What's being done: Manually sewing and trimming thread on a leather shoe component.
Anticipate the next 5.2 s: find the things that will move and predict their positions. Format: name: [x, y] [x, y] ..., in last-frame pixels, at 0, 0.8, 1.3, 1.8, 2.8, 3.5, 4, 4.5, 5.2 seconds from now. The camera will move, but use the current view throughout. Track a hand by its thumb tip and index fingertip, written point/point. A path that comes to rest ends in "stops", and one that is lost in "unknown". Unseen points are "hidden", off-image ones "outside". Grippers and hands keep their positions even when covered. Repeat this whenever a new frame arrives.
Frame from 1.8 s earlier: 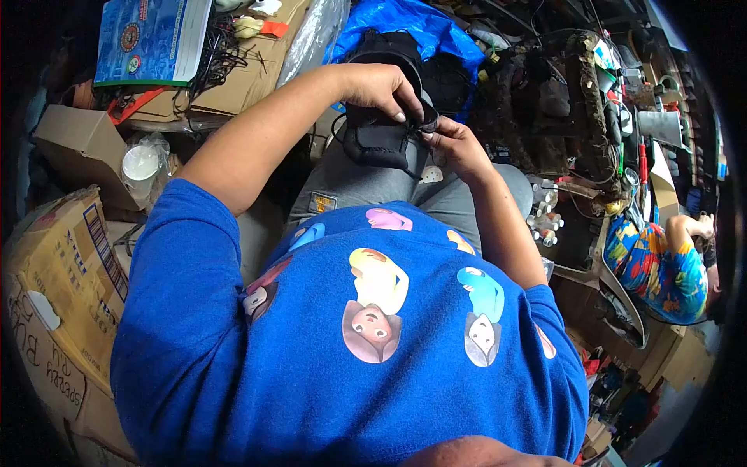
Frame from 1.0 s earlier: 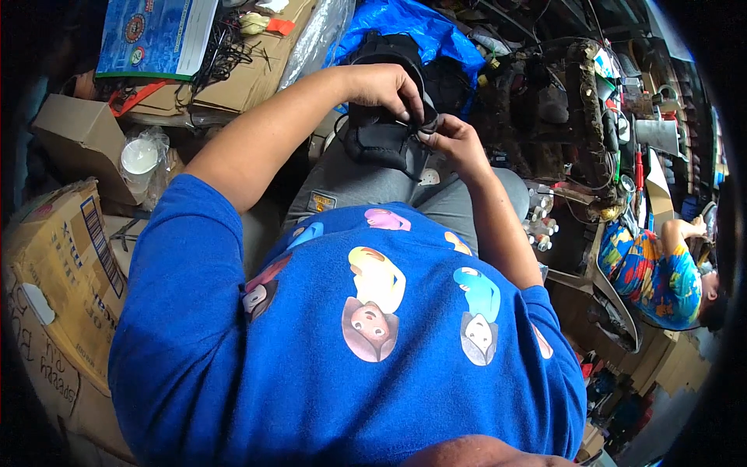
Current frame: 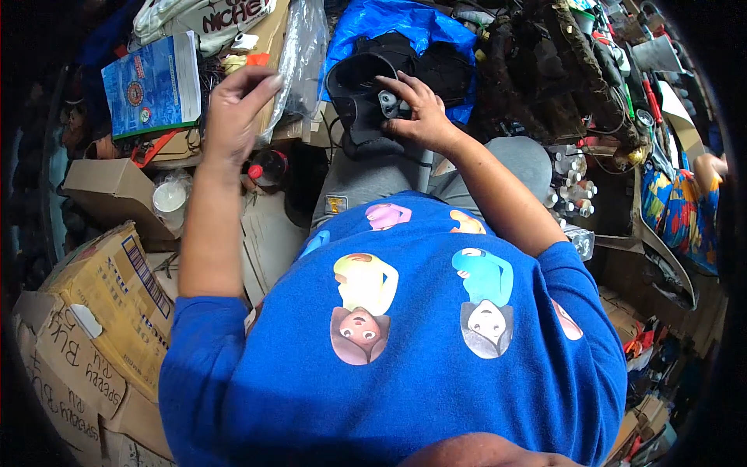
black leather shoe upper: [364, 103] [369, 110] [372, 109] [372, 110] [359, 113] [348, 119] [350, 122] [352, 121] [373, 119]
sewing needle with black thread: [292, 79] [378, 107] [386, 111] [386, 110] [446, 91] [409, 103] [380, 115] [394, 118] [411, 123]
left hand: [271, 77]/[275, 77] [363, 110]/[368, 104] [371, 111]/[377, 105] [369, 112]/[377, 106] [383, 103]/[373, 102] [361, 113]/[368, 109] [357, 117]/[366, 111] [351, 121]/[368, 113] [389, 119]/[400, 105]
right hand: [388, 129]/[381, 81] [408, 109]/[402, 95] [410, 108]/[401, 93] [412, 108]/[402, 93] [460, 93]/[459, 94] [504, 89]/[498, 77] [389, 118]/[384, 109] [394, 121]/[388, 112] [418, 124]/[411, 121]

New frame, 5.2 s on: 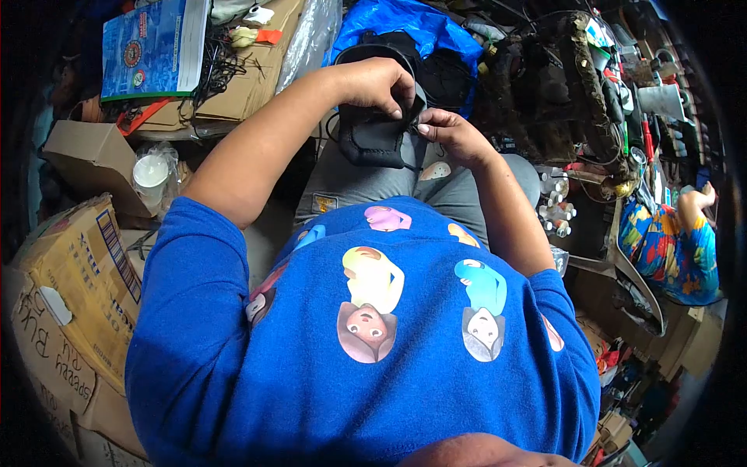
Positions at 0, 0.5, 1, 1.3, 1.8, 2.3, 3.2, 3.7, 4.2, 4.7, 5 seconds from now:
black leather shoe upper: [377, 117] [375, 114] [375, 112] [376, 113] [379, 96] [370, 100] [363, 106] [372, 104] [377, 107] stops
sewing needle with black thread: [413, 126] [416, 126] [411, 126] [410, 124] [379, 103] [334, 77] [494, 126] [531, 145] [407, 122] stops
left hand: [394, 119]/[406, 107] [392, 118]/[409, 108] [395, 117]/[409, 109] [395, 114]/[405, 107] [369, 114]/[372, 107] [312, 72]/[314, 67] [379, 96]/[360, 89] [384, 109]/[371, 100] [389, 111]/[380, 106] [384, 113]/[392, 105] [369, 115]/[395, 109]
right hand: [420, 129]/[412, 125] [423, 129]/[416, 125] [418, 130]/[417, 127] [416, 126]/[419, 127] [381, 133]/[386, 85] [390, 132]/[388, 86] [432, 135]/[435, 130] [564, 143]/[561, 139] [420, 137]/[416, 128] stops

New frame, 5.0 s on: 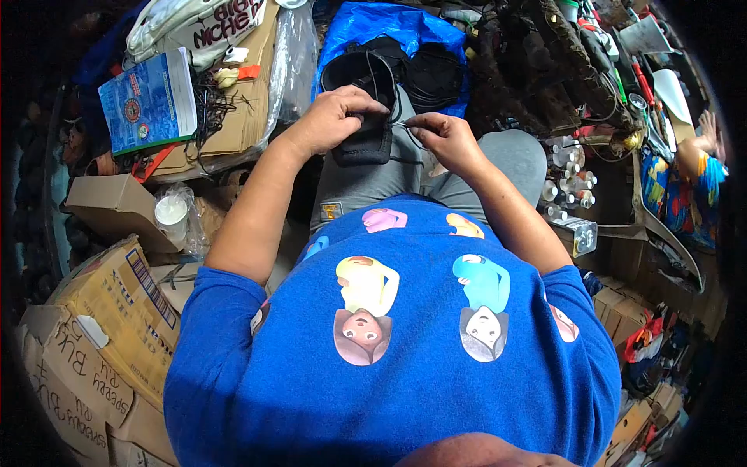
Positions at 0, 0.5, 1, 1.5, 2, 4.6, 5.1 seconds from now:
black leather shoe upper: [364, 113] [378, 104] [431, 134] [482, 175] stops
sewing needle with black thread: [402, 124] [333, 82] [224, 37] hidden hidden hidden [648, 180]
left hand: [357, 123]/[380, 112] [381, 122]/[388, 112] [201, 44]/[205, 31] [523, 126]/[522, 126] [467, 127]/[473, 127] unknown
right hand: [413, 133]/[409, 125] [397, 136]/[407, 99] [474, 152]/[470, 120] [521, 145]/[514, 130] [639, 211]/[635, 196] [672, 150]/[663, 125] [679, 188]/[659, 179]

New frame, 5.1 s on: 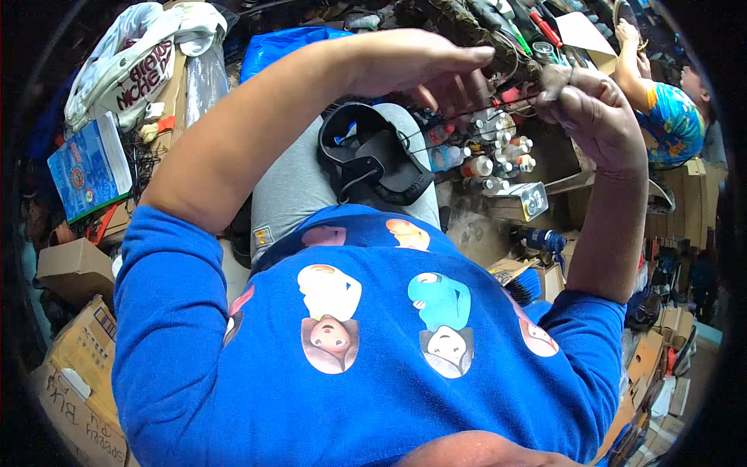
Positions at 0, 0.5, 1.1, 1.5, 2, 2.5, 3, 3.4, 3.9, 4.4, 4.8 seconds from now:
black leather shoe upper: [372, 154] [372, 154] [372, 154] [372, 154] [372, 154] [372, 154] [372, 154] [364, 157] [288, 132] [259, 139] [241, 148]
sewing needle with black thread: [537, 96] [458, 23] [417, 48] [412, 90] [507, 187] [528, 185] [422, 170] [195, 171] hidden hidden hidden
left hand: [494, 65]/[481, 106] [446, 25]/[460, 29] [417, 67]/[432, 56] [313, 28]/[332, 32] [273, 153]/[267, 137] [276, 118]/[274, 119] [397, 220]/[386, 227] [152, 172]/[190, 173] [206, 137]/[183, 109] [275, 159]/[270, 141] [257, 160]/[246, 153]
right hand: [577, 87]/[550, 90] [473, 46]/[467, 24] [450, 73]/[448, 58] [445, 109]/[442, 100] [532, 171]/[526, 178] [549, 169]/[542, 171] [499, 71]/[468, 43] [405, 135]/[404, 137] [318, 126]/[325, 129] [437, 102]/[431, 102] [445, 171]/[444, 173]

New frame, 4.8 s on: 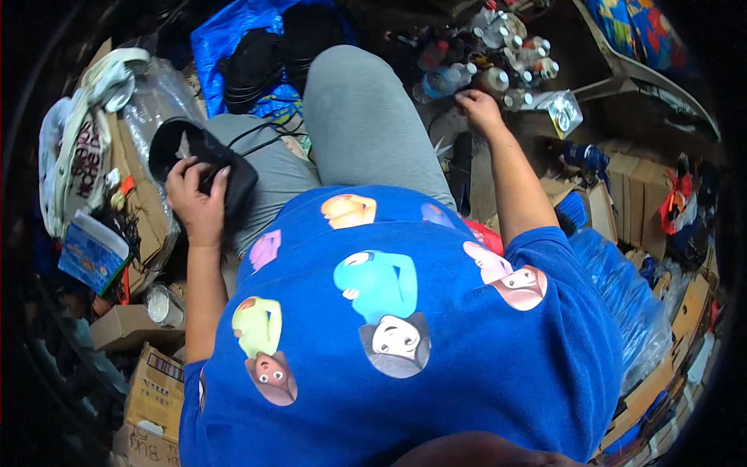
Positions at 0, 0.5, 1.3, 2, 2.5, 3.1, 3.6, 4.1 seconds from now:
black leather shoe upper: [204, 163] [181, 189] [174, 184] [209, 150] [254, 114] [239, 109] [230, 112] [228, 111]
blue-handled scissors: hidden [425, 164] [421, 167] [445, 156] [429, 66] [418, 83] [319, 122] [286, 119]
left hand: [222, 171]/[208, 168] [189, 188]/[182, 186] [186, 186]/[179, 186] [218, 154]/[208, 153] [257, 125]/[253, 120] [258, 115]/[253, 113] [252, 121]/[247, 118] [254, 121]/[248, 120]
right hand: [454, 97]/[455, 99] [427, 174]/[430, 182] [419, 159]/[427, 173] [447, 151]/[447, 156] [419, 68]/[426, 52] [424, 108]/[438, 95] [354, 137]/[356, 138] [319, 124]/[325, 132]

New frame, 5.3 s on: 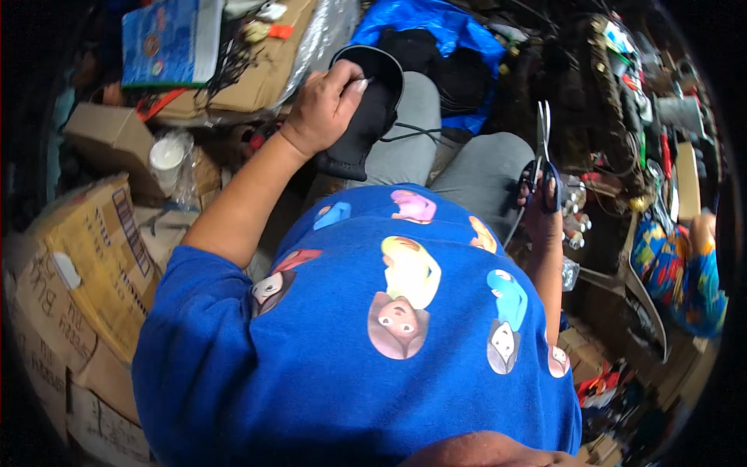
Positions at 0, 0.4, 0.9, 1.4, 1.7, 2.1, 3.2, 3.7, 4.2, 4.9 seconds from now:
black leather shoe upper: [362, 112] [300, 140] [405, 128] [446, 148] [486, 163] [486, 163] [425, 129] [330, 121] [323, 124] [317, 155]
blue-handled scissors: [543, 161] [559, 178] [495, 219] [457, 241] [459, 239] [476, 244] hidden hidden hidden hidden
left hand: [363, 82]/[358, 79] [278, 73]/[286, 75] [388, 113]/[386, 110] [410, 115]/[409, 116] [442, 142]/[438, 144] [511, 207]/[502, 202] [384, 94]/[397, 82] [341, 137]/[343, 111] [331, 172]/[329, 147] [326, 193]/[325, 186]
right hand: [553, 177]/[533, 171] [555, 190]/[544, 187] [475, 258]/[474, 264] [448, 240]/[445, 244] [454, 235]/[446, 239] [472, 238]/[472, 238] [677, 302]/[679, 300] [686, 256]/[685, 256] [673, 212]/[671, 207] [669, 194]/[665, 182]

